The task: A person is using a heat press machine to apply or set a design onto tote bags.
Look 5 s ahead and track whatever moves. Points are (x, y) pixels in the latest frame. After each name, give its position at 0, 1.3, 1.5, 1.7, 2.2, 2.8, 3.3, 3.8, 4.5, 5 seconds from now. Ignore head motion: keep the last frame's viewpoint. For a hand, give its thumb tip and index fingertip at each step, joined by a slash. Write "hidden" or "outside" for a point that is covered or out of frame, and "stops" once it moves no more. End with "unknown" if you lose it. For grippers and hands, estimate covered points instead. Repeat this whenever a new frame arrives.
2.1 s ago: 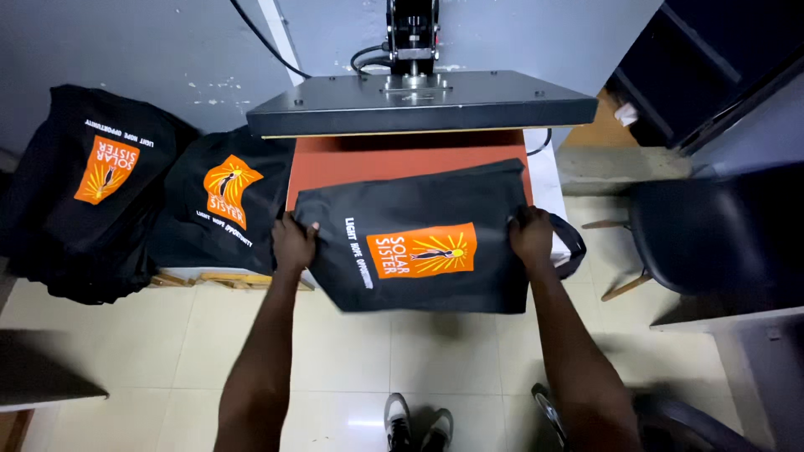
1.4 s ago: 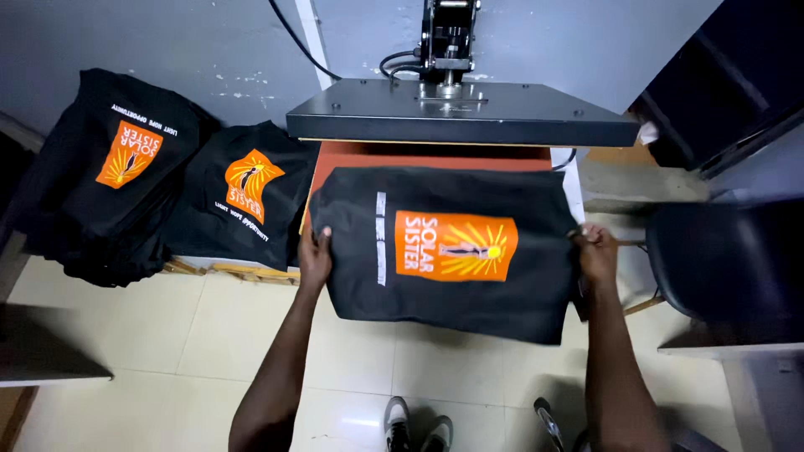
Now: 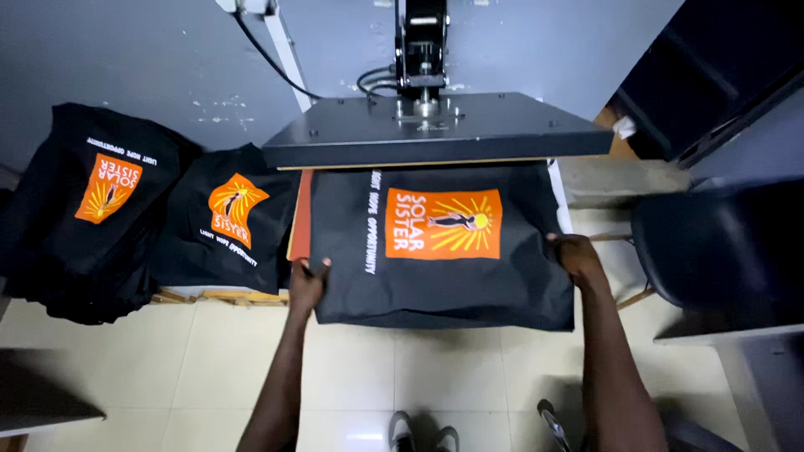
black tote bag with orange logo: (437, 236) (431, 224) (417, 224) (441, 222) (420, 216) (424, 216) (428, 220) stops
left hand: (326, 261)/(312, 267) (317, 228)/(306, 226) (302, 239)/(295, 241) (335, 259)/(328, 242) (320, 261)/(304, 257) (363, 264)/(334, 231) (335, 247)/(310, 226) (344, 255)/(320, 228) (377, 257)/(358, 229) (405, 275)/(392, 253)
right hand: (548, 236)/(541, 245) (527, 256)/(542, 246) (528, 246)/(539, 226) (563, 256)/(570, 249) (529, 236)/(562, 211) (483, 264)/(509, 233) (514, 255)/(538, 233) (527, 248)/(537, 233) (469, 248)/(487, 224) (455, 270)/(465, 246)

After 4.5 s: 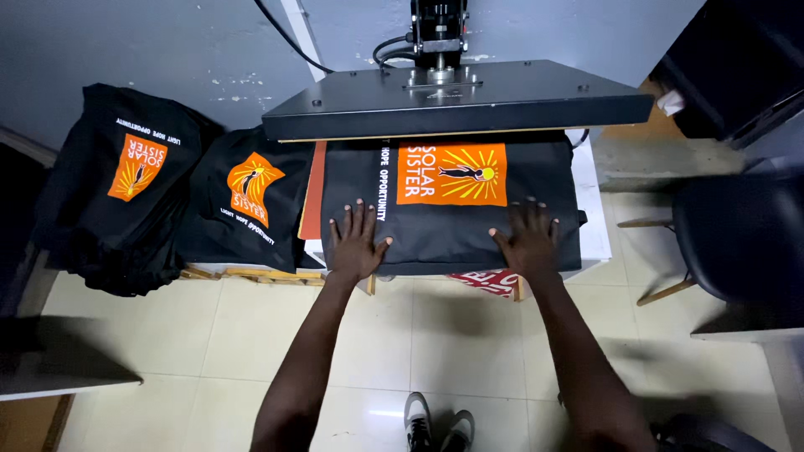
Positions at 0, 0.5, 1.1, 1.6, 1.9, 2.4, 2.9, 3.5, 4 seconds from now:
black tote bag with orange logo: (448, 198) (450, 197) (438, 258) stops
black heat press platen with lever handle: (448, 97) (448, 97) (448, 97) (444, 109) (445, 118) (438, 154) (438, 161) stops
left hand: (392, 237)/(373, 208) (421, 257)/(408, 233) (446, 121)/(446, 89) outside outside (453, 58)/(441, 69) (434, 183)/(424, 183) (445, 197)/(430, 221) (435, 206)/(430, 151)
right hand: (490, 230)/(511, 205) (473, 252)/(486, 228) (465, 132)/(457, 86) outside outside (411, 78)/(423, 81) (425, 177)/(442, 175) (431, 223)/(439, 216) (421, 206)/(426, 191)

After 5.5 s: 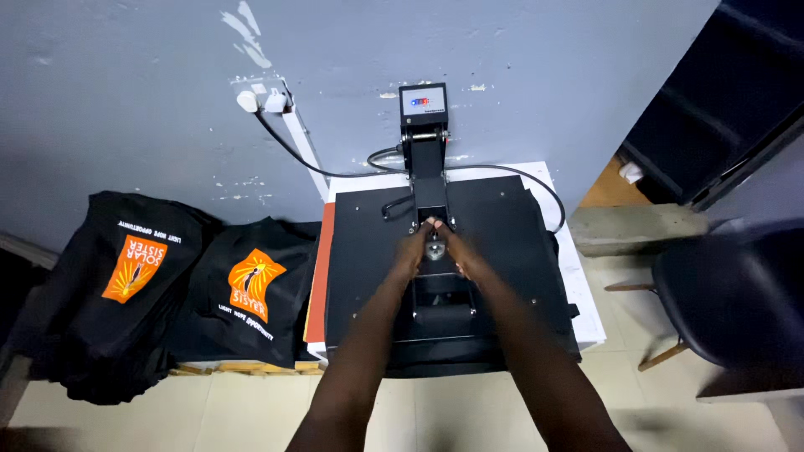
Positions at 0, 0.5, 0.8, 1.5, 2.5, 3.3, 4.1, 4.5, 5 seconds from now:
black tote bag with orange logo: (446, 362) (446, 362) (446, 362) (446, 362) (446, 362) (446, 362) (446, 362) (455, 308) (454, 310)
black heat press platen with lever handle: (440, 260) (440, 260) (438, 258) (439, 262) (438, 232) (438, 212) stops
left hand: (437, 218)/(427, 237) (434, 218)/(425, 239) (436, 217)/(432, 227) (442, 209)/(441, 212) outside outside (476, 274)/(477, 260) (456, 348)/(447, 316) (473, 351)/(454, 315)
right hand: (433, 217)/(446, 242) (434, 221)/(448, 238) (437, 220)/(444, 231) (442, 260)/(457, 257) (469, 24)/outside outside (475, 271)/(485, 266) (467, 353)/(469, 326) (477, 371)/(482, 332)

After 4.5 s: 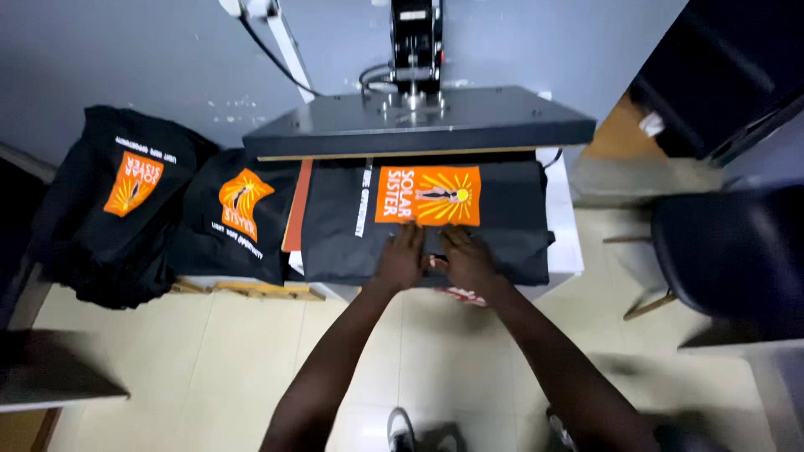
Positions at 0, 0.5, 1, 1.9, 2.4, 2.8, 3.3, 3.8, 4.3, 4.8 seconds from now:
black tote bag with orange logo: (427, 216) (427, 220) (432, 226) (424, 250) (422, 239) (417, 247) (411, 267) (347, 331) (193, 327) (96, 295)
left hand: (428, 258)/(422, 228) (445, 262)/(430, 229) (446, 269)/(450, 245) (380, 297)/(388, 266) (363, 261)/(320, 256) (347, 257)/(332, 259) (345, 291)/(334, 273) (250, 304)/(254, 298) (132, 344)/(125, 332) (27, 317)/(22, 306)
right hand: (436, 261)/(441, 236) (445, 280)/(455, 244) (476, 272)/(480, 277) (429, 264)/(433, 259) (477, 220)/(493, 192) (501, 244)/(514, 239) (491, 270)/(489, 264) (435, 295)/(433, 287) (283, 304)/(284, 292) (194, 258)/(199, 251)

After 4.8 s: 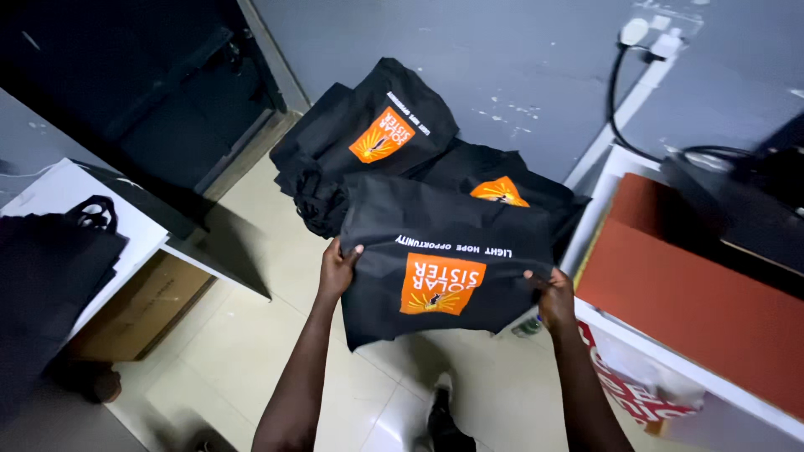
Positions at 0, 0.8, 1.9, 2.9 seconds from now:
black tote bag with orange logo: (446, 266) (355, 193) (387, 135) (373, 128)
left hand: (359, 245)/(354, 232) (300, 150)/(294, 159) (361, 114)/(357, 111) (354, 101)/(359, 89)
right hand: (523, 269)/(528, 265) (430, 204)/(425, 205) (398, 150)/(407, 158) (374, 150)/(395, 149)

